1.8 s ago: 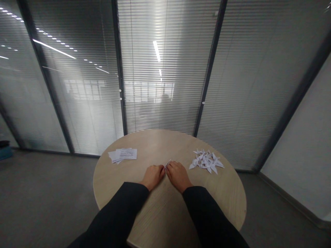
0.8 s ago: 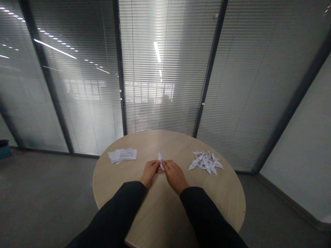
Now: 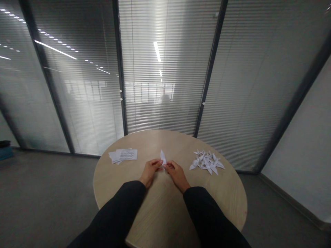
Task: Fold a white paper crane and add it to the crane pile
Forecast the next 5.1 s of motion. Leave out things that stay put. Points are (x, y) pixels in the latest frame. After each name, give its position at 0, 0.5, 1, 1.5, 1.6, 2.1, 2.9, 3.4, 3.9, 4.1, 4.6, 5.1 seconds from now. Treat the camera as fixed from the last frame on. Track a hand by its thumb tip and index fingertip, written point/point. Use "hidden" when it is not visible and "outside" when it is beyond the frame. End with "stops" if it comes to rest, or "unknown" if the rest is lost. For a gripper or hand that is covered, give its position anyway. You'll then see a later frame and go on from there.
left hand: (165, 161)/(165, 162) (166, 162)/(165, 167) (166, 163)/(165, 164) (166, 163)/(162, 154) (166, 162)/(162, 153) (166, 163)/(165, 161) (165, 163)/(165, 166) (166, 164)/(166, 165) (165, 163)/(164, 166) (165, 164)/(164, 166) (166, 164)/(167, 161) (167, 166)/(168, 163)
right hand: (164, 164)/(165, 165) (163, 167)/(162, 172) (163, 169)/(161, 172) (162, 171)/(162, 172) (163, 170)/(162, 172) (163, 168)/(162, 171) (162, 170)/(160, 171) (163, 170)/(161, 172) (162, 170)/(160, 170) (163, 170)/(161, 171) (165, 166)/(165, 165) (164, 167)/(171, 164)

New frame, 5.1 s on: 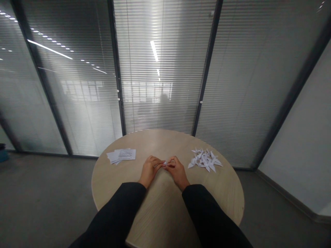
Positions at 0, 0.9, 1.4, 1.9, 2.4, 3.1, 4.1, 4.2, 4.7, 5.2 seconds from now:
left hand: (166, 165)/(166, 162) (161, 161)/(163, 163) (165, 162)/(165, 164) (163, 162)/(163, 165) (162, 160)/(163, 166) (161, 159)/(164, 168) (163, 161)/(165, 161) (163, 161)/(165, 159) (165, 163)/(166, 160) (166, 164)/(162, 163)
right hand: (163, 166)/(169, 163) (162, 166)/(161, 166) (163, 165)/(162, 169) (161, 168)/(160, 174) (161, 167)/(162, 173) (162, 166)/(164, 165) stops

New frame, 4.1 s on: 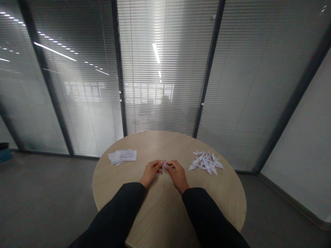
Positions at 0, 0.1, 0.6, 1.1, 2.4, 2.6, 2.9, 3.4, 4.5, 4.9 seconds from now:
left hand: (164, 162)/(166, 163) (164, 162)/(166, 161) (166, 165)/(167, 161) (167, 166)/(163, 164) (168, 169)/(164, 163) (170, 172)/(167, 170) (170, 172)/(166, 172) (170, 172)/(169, 175) (170, 172)/(169, 175) (171, 173)/(169, 170)
right hand: (166, 165)/(165, 165) (166, 165)/(165, 165) (168, 164)/(167, 166) (167, 164)/(167, 166) (167, 164)/(167, 167) (167, 164)/(167, 166) (167, 164)/(167, 166) (168, 163)/(168, 165) (169, 162)/(169, 165) (170, 161)/(172, 163)

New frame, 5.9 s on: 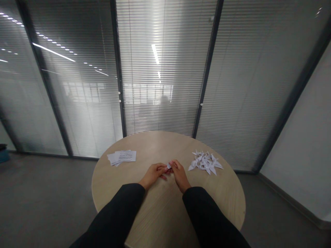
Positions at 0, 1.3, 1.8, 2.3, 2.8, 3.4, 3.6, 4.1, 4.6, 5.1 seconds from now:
white paper crane: (169, 167) (167, 164) (166, 163) (166, 162) (165, 163) (164, 167) (162, 167) stops
left hand: (169, 169)/(170, 169) (166, 166)/(164, 168) (164, 164)/(163, 166) (160, 162)/(160, 164) (161, 160)/(160, 163) (163, 165)/(161, 165) stops
right hand: (170, 162)/(169, 165) (172, 160)/(165, 163) (172, 160)/(168, 164) (173, 159)/(169, 162) (171, 160)/(168, 165) (167, 163)/(166, 166) (163, 166)/(166, 167) (162, 169)/(164, 171) (163, 168)/(163, 173) (162, 169)/(161, 174)

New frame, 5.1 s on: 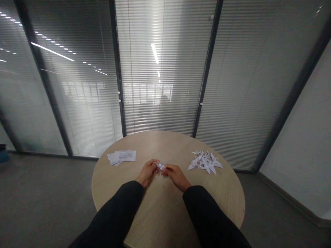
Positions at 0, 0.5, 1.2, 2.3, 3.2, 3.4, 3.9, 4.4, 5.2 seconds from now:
white paper crane: (161, 166) (161, 167) (160, 167) (166, 157) (163, 167) (162, 167) (162, 169) (162, 171) (162, 172)
left hand: (161, 164)/(160, 164) (162, 164)/(160, 165) (156, 162)/(156, 157) (158, 161)/(157, 155) (163, 163)/(162, 162) (162, 163)/(161, 162) (163, 165)/(162, 166) (164, 166)/(163, 168) (166, 170)/(165, 170)
right hand: (162, 168)/(161, 173) (162, 169)/(161, 174) (160, 171)/(159, 174) (174, 160)/(172, 162) (170, 163)/(171, 168) (170, 161)/(168, 162) (166, 166)/(164, 163) (165, 168)/(166, 166) (165, 168)/(164, 164)

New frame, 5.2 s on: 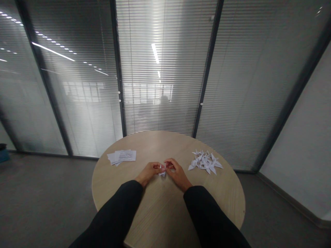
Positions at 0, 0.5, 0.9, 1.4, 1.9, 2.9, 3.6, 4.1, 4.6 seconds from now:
left hand: (166, 170)/(165, 170) (166, 168)/(164, 169) (166, 166)/(165, 168) (165, 164)/(165, 167) stops

